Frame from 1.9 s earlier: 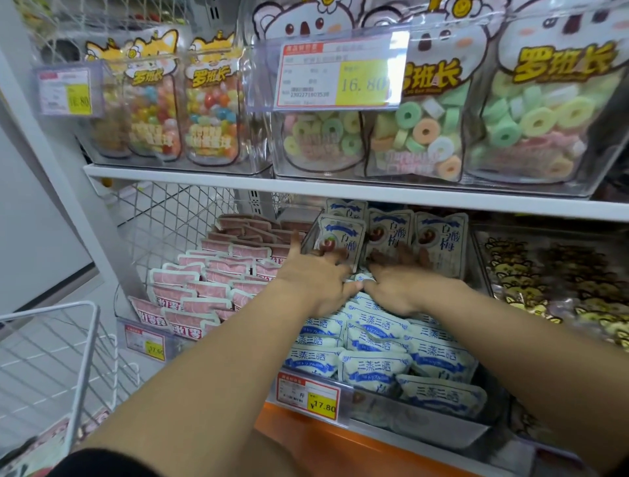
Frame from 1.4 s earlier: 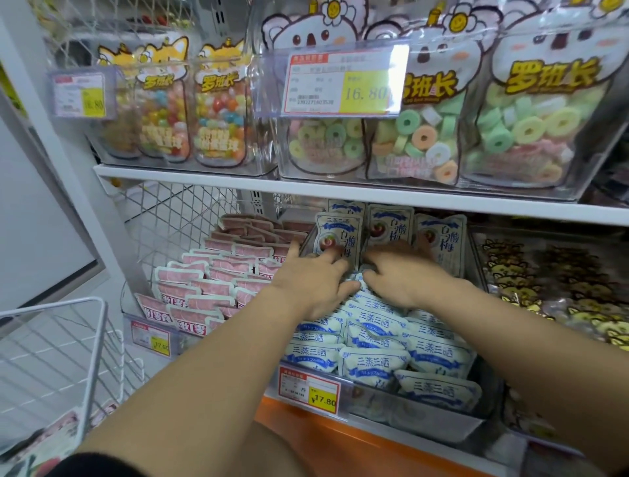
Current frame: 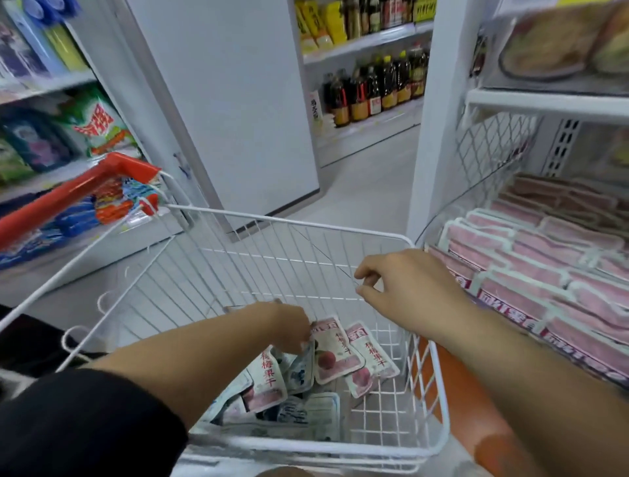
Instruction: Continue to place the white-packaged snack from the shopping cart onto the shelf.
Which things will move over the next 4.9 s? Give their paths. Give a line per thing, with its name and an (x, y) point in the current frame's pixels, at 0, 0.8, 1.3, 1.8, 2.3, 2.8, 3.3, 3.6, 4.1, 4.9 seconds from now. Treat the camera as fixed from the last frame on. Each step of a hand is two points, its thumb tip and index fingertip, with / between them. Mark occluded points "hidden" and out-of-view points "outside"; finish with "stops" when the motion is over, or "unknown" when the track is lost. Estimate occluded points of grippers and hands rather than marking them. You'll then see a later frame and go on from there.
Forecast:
white and blue plum snack packet: (300, 367) (345, 291) outside outside outside outside outside outside outside outside
left hand: (297, 347)/(291, 343) (316, 260)/(326, 244) (518, 297)/(562, 311) outside outside outside outside outside outside outside
right hand: (356, 281)/(352, 270) (377, 274)/(397, 222) outside outside outside outside outside outside outside outside

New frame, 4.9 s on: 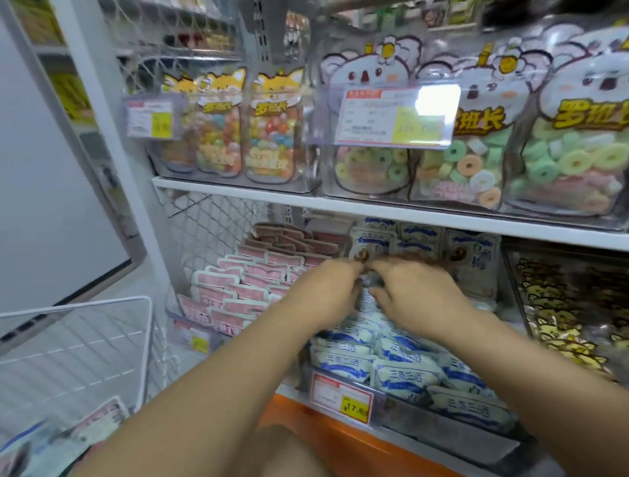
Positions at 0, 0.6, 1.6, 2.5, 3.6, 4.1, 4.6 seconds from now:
white and blue plum snack packet: hidden hidden (24, 434) (332, 298) (478, 281) (479, 284) (467, 284)
left hand: (352, 285)/(365, 278) (0, 409)/(18, 397) outside (334, 310)/(329, 286) (460, 307)/(463, 268) (444, 298)/(465, 257) (389, 307)/(396, 275)
right hand: (368, 289)/(365, 270) (73, 399)/(65, 392) (8, 474)/(42, 402) (356, 294)/(358, 283) (491, 315)/(490, 316) (491, 314)/(492, 321) (426, 309)/(417, 282)

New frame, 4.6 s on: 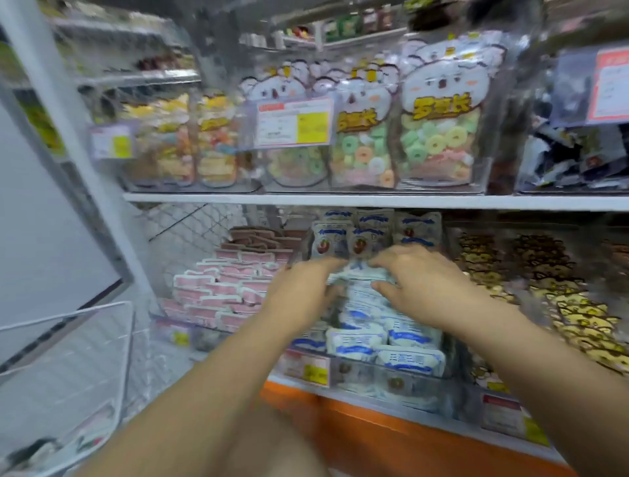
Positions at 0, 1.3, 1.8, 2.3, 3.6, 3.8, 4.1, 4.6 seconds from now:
white and blue plum snack packet: hidden (28, 471) outside (83, 335) (317, 262) stops
left hand: (341, 284)/(347, 257) outside outside (111, 321)/(129, 316) (285, 316)/(284, 284) (285, 316)/(284, 284) (286, 318)/(285, 286) (172, 344)/(183, 322)
right hand: (368, 281)/(364, 260) (78, 464)/(79, 446) (43, 361)/(49, 371) (154, 324)/(159, 297) (315, 283)/(314, 260) (309, 285)/(317, 258) (308, 284)/(316, 259) (193, 314)/(191, 307)

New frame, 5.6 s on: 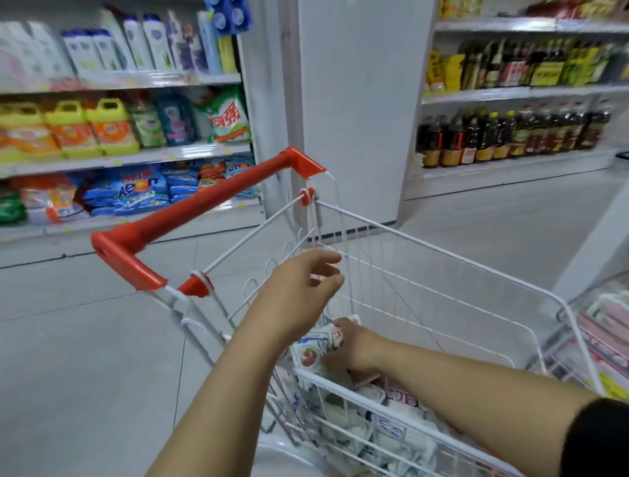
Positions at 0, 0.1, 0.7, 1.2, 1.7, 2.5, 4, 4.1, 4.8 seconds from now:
white and blue plum snack packet: (316, 352) (314, 348) (447, 323) outside outside outside outside stops
left hand: (339, 273)/(342, 255) (336, 271)/(340, 252) (416, 291)/(396, 267) outside outside outside outside outside (405, 390)/(415, 371)
right hand: (316, 366)/(327, 339) (305, 364)/(324, 319) (428, 328)/(437, 259) outside outside outside outside outside (470, 334)/(459, 317)

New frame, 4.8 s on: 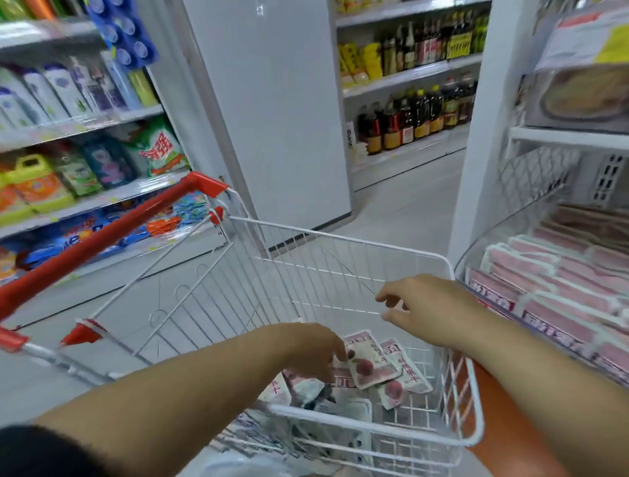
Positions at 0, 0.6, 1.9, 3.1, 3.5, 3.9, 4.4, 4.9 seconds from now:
white and blue plum snack packet: hidden (350, 396) outside outside outside outside outside outside
left hand: (335, 378)/(348, 358) (354, 365)/(354, 361) outside outside outside outside outside outside
right hand: (378, 312)/(372, 297) (393, 307)/(381, 288) outside outside outside outside outside outside

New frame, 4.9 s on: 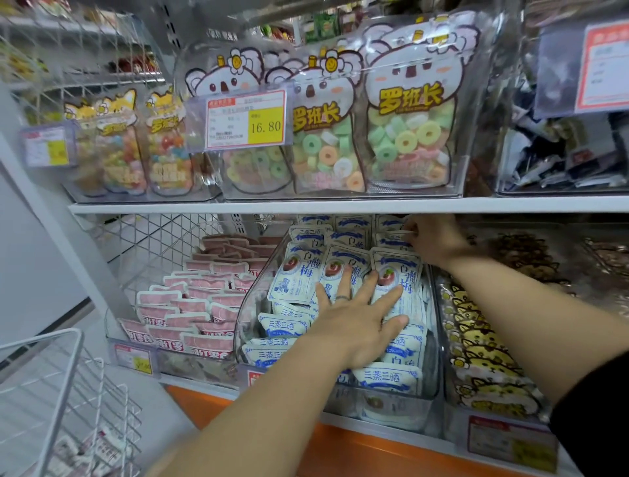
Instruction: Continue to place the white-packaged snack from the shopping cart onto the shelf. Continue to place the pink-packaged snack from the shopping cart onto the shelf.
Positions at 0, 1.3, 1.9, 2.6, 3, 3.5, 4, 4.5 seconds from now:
pink and white dried fruit packet: hidden outside (69, 465) outside (84, 317) (202, 238) (207, 241) (158, 248)
left hand: (404, 317)/(400, 286) outside outside/(91, 439) outside (75, 367)/(91, 322) (112, 343)/(121, 316) (109, 338)/(123, 316) (18, 358)/(30, 361)
right hand: (406, 237)/(406, 235) (16, 409)/(23, 401) (21, 394)/(19, 389) outside (117, 311)/(124, 271) (194, 250)/(208, 231) (205, 259)/(215, 241) (50, 332)/(46, 320)

